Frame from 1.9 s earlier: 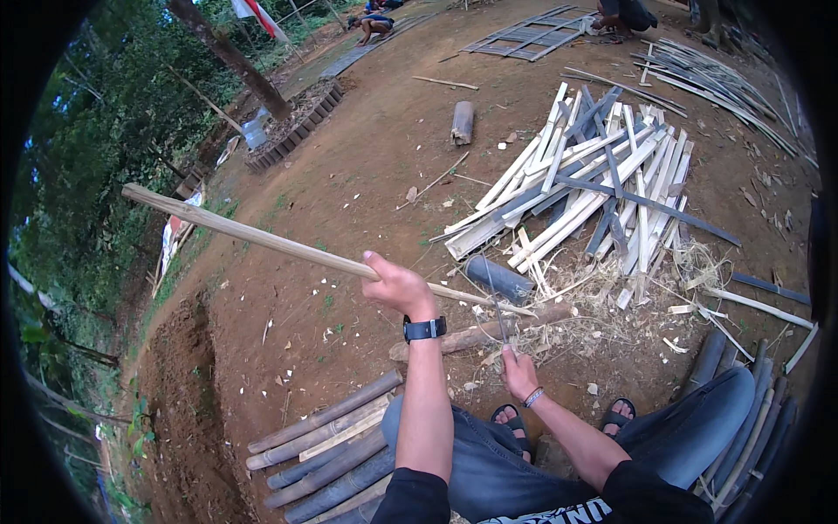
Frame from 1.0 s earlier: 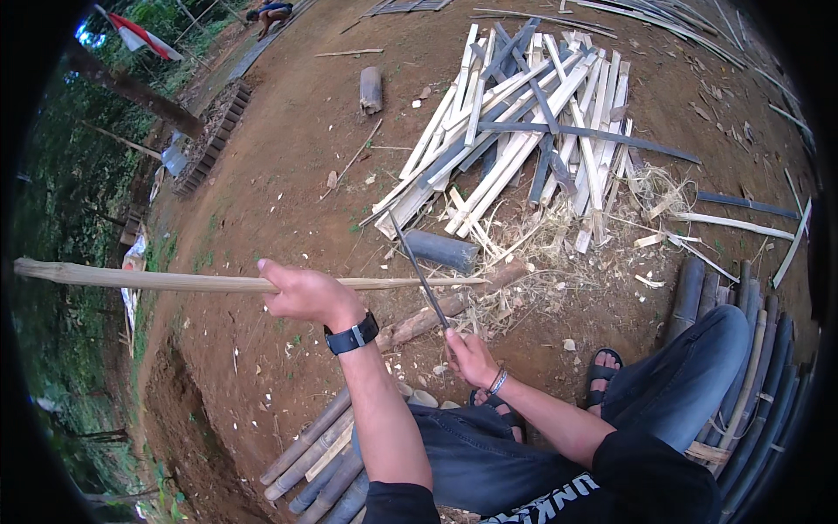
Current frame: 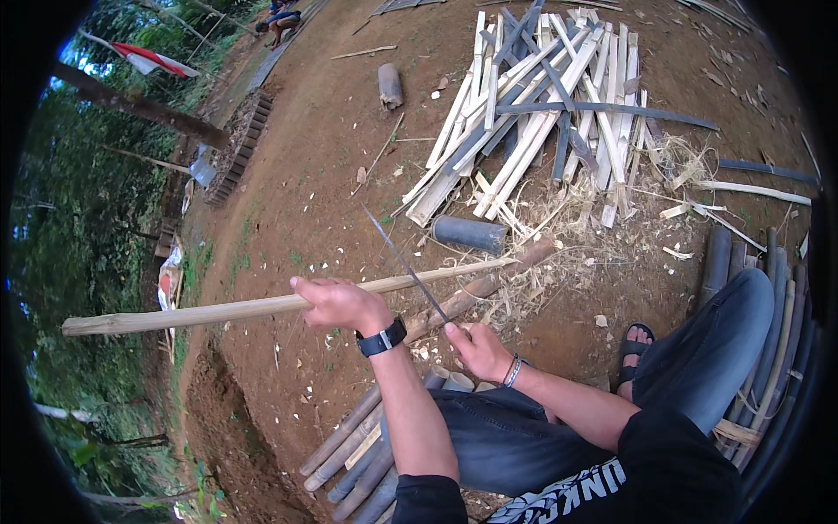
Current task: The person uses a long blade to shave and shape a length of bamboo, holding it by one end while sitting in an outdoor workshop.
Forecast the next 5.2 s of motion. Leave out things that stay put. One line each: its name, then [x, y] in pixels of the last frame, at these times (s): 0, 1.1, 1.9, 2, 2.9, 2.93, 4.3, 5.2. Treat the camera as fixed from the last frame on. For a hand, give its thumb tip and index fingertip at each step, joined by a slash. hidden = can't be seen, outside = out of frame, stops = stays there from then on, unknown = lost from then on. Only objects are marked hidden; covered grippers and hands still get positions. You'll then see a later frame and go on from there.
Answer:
shaved bamboo strip with dark outer skin: [288, 303] [308, 275] [315, 275] [299, 278] [380, 65] [393, 61] [481, 55] [498, 114]
machete with wooden handle: [416, 279] [436, 268] [481, 283] [512, 285] [568, 79] [568, 78] [545, 144] [560, 177]
left hand: [291, 281]/[326, 298] [296, 250]/[327, 269] [293, 255]/[320, 273] [294, 258]/[324, 273] [412, 115]/[408, 111] [422, 113]/[421, 108] [467, 61]/[496, 58] outside
right hand: [449, 327]/[469, 355] [466, 317]/[481, 351] [494, 323]/[506, 342] [513, 304]/[518, 328] [562, 154]/[569, 149] [561, 155]/[567, 148] [545, 181]/[554, 188] [568, 215]/[549, 221]

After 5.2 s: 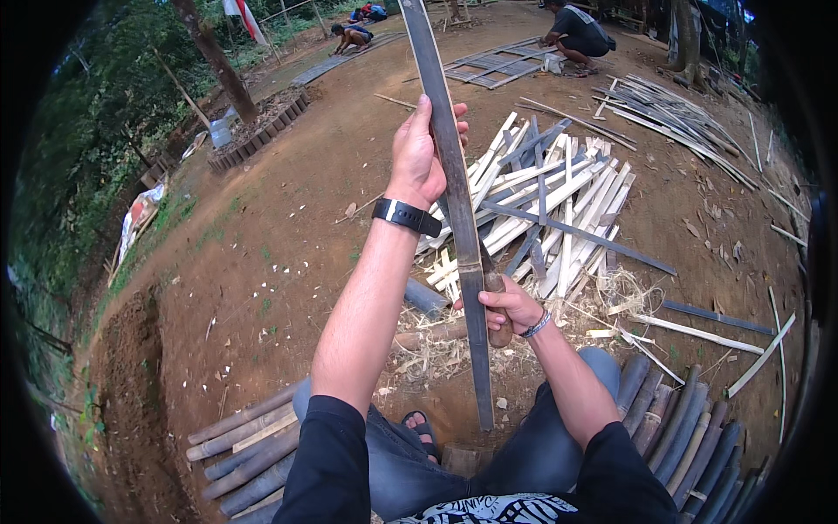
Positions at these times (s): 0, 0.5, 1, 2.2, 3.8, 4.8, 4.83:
shaved bamboo strip with dark outer skin: [458, 210] [486, 255] [493, 275] [491, 308] [287, 297] [299, 347] [299, 346]
machete with wooden handle: [487, 266] [505, 241] [518, 235] [512, 247] [313, 294] [464, 310] [459, 315]
left hand: [425, 99]/[451, 99] [452, 370]/[453, 361] [454, 377]/[488, 388] [467, 376]/[487, 403] [150, 250]/[162, 227] [191, 341]/[212, 341] [190, 341]/[211, 340]
right hand: [482, 293]/[469, 294] [487, 260]/[481, 264] [501, 249]/[483, 257] [503, 248]/[490, 253] [383, 340]/[379, 318] [480, 356]/[494, 357] [472, 360]/[486, 361]

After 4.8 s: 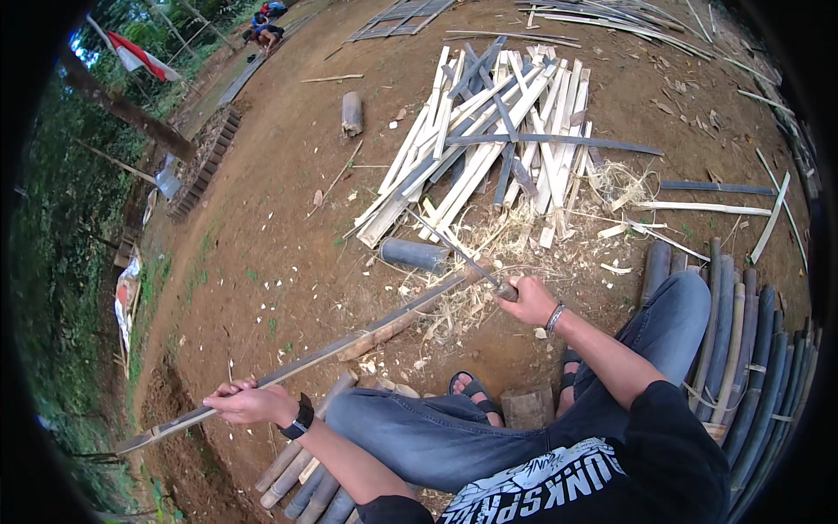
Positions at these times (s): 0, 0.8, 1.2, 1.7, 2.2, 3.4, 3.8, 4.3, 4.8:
shaved bamboo strip with dark outer skin: [314, 358] [311, 328] [313, 326] [313, 327] [311, 323] [323, 316] stops
machete with wooden handle: [466, 258] [420, 305] [427, 300] [407, 304] [473, 301] [450, 305] [435, 303] [474, 289] [442, 303]
left hand: [204, 402]/[224, 391] [178, 370]/[202, 350] [175, 363]/[201, 350] [173, 360]/[199, 350] [171, 356]/[199, 346] [168, 350]/[195, 337] [169, 352]/[196, 337] unknown
right hand: [498, 300]/[512, 296] [452, 333]/[463, 360] [450, 330]/[464, 351] [439, 332]/[456, 355] [463, 319]/[471, 346] [464, 325]/[471, 352] [458, 326]/[469, 350] [479, 309]/[482, 338] [464, 326]/[475, 351]

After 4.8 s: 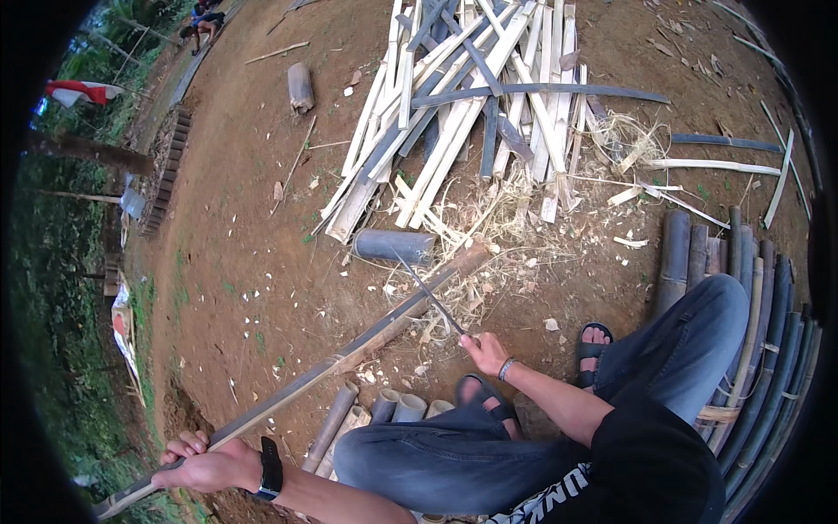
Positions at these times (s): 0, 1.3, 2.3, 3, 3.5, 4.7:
shaved bamboo strip with dark outer skin: [291, 390] [247, 407] [275, 401] [261, 407] [257, 438] [259, 459]
machete with wooden handle: [436, 301] [452, 269] [461, 294] [477, 285] [496, 249] [481, 262]
left hand: [155, 482]/[172, 454] [158, 463]/[178, 436] [170, 481]/[183, 451] [167, 474]/[180, 443] [176, 485]/[205, 476] outside/[204, 494]
right hand: [466, 327]/[480, 350] [476, 319]/[506, 329] [471, 324]/[491, 345] [486, 302]/[501, 331] [522, 304]/[548, 312] [506, 309]/[536, 317]

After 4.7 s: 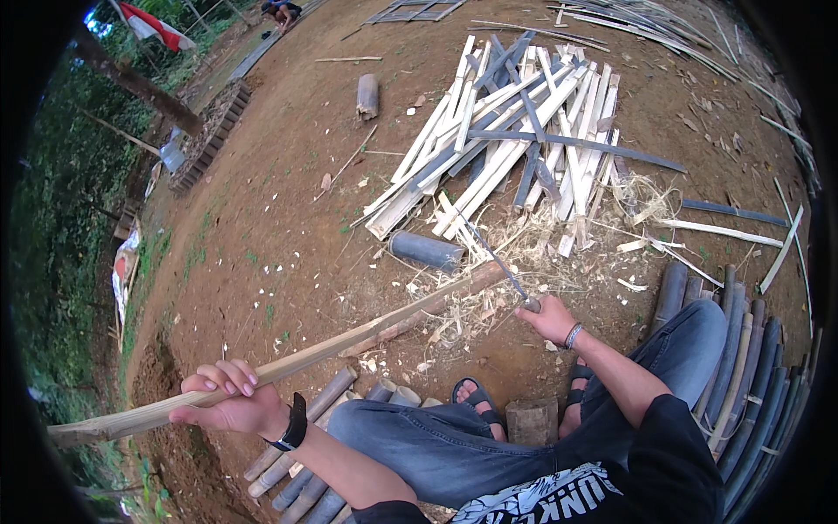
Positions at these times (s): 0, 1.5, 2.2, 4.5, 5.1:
shaved bamboo strip with dark outer skin: [281, 368] [323, 296] [319, 297] [417, 141] [323, 151]
machete with wooden handle: [503, 269] [432, 303] [428, 300] [507, 310] [507, 310]
left hand: [171, 424]/[206, 389] [158, 386]/[195, 366] [157, 389]/[196, 367] unknown
right hand: [517, 311]/[541, 325] [455, 337]/[466, 365] [454, 335]/[469, 359] [688, 270]/[690, 249] [557, 282]/[570, 201]

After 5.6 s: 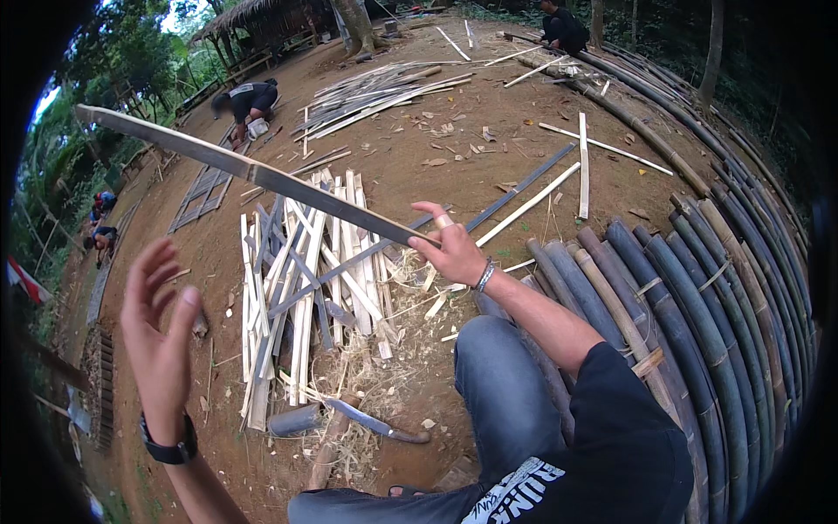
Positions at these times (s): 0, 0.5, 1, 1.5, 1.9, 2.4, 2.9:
shaved bamboo strip with dark outer skin: [262, 176] [482, 201] [505, 206] [484, 190] [449, 194] stops
pale bamboo strip: [528, 203] [528, 203] [528, 203] [528, 203] [503, 223] [508, 222] [474, 225]
left hand: [178, 324]/[155, 273] outside outside [374, 424]/[357, 411] [382, 350]/[365, 341] [359, 371]/[357, 368] [351, 409]/[350, 408]
right hand: [412, 246]/[416, 213] [506, 266]/[519, 246] [496, 243]/[499, 248] [457, 219]/[462, 218] [471, 250]/[465, 243] [479, 242]/[475, 234] [438, 238]/[433, 227]

